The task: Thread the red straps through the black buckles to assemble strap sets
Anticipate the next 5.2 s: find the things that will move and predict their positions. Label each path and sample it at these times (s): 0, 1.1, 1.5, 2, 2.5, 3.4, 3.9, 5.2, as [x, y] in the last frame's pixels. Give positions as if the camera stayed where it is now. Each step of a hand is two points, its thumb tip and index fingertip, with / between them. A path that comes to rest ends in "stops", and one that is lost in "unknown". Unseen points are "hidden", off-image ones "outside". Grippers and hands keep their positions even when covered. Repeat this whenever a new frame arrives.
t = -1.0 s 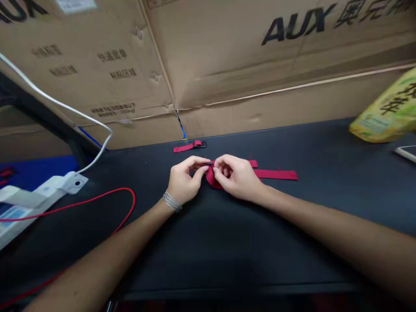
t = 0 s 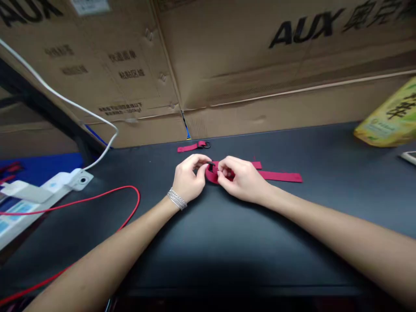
red strap with black buckle: [211, 174] [221, 185] [216, 190] [207, 181] [213, 184] [222, 183] [225, 181] [225, 180]
left hand: [206, 166]/[212, 163] [209, 166]/[213, 163] [209, 166]/[213, 164] [204, 161]/[206, 159] [211, 164]/[211, 160] [213, 166]/[210, 161] stops
right hand: [222, 175]/[222, 176] [220, 174]/[218, 177] [220, 173]/[220, 176] [219, 175]/[217, 177] [216, 171]/[219, 169] [217, 168]/[215, 162] [219, 165]/[216, 163] [221, 163]/[217, 159]

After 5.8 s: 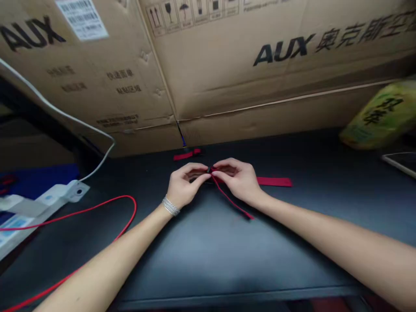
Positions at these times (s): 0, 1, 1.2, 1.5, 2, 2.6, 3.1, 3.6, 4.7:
red strap with black buckle: [220, 187] [220, 189] [220, 188] [220, 187] [219, 188] [220, 188] [221, 192] [224, 191] [231, 190]
left hand: [210, 176]/[208, 170] [206, 175]/[206, 173] [206, 176]/[206, 173] [206, 175]/[205, 173] [208, 176]/[207, 173] [206, 175]/[205, 173] [208, 177]/[208, 174] [208, 178]/[212, 173] [212, 186]/[212, 181]

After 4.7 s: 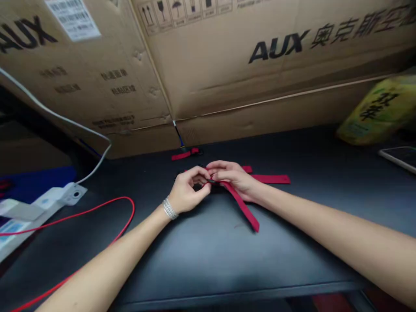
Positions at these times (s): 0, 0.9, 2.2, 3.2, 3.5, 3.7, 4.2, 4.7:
red strap with black buckle: [229, 189] [214, 193] [210, 191] [217, 186] [216, 190] [221, 190] [211, 177] [212, 174]
left hand: [210, 186]/[210, 180] [208, 178]/[207, 172] [211, 182]/[210, 171] [209, 180]/[208, 168] [206, 177]/[206, 168] [208, 178]/[206, 171] [208, 178]/[208, 173] [205, 175]/[202, 172]

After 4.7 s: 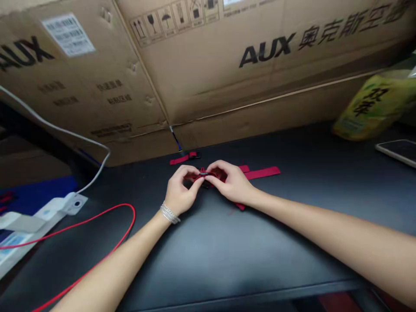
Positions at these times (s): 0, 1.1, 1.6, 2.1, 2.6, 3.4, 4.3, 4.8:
left hand: [203, 179]/[200, 176] [209, 184]/[206, 168] [208, 183]/[206, 170] [207, 182]/[206, 171] [207, 182]/[206, 171] [206, 181]/[202, 170] [205, 181]/[203, 172] [205, 181]/[204, 173]
right hand: [206, 177]/[207, 175] [212, 172]/[210, 172] [212, 172]/[210, 173] [211, 173]/[209, 175] [212, 173]/[210, 175] [210, 175]/[209, 177] stops

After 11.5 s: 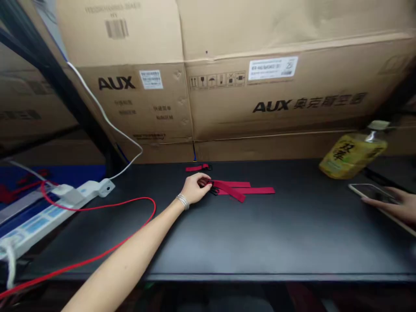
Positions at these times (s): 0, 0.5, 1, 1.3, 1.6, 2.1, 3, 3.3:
red strap with black buckle: [224, 188] [224, 187] [225, 188] [225, 185] [214, 181] stops

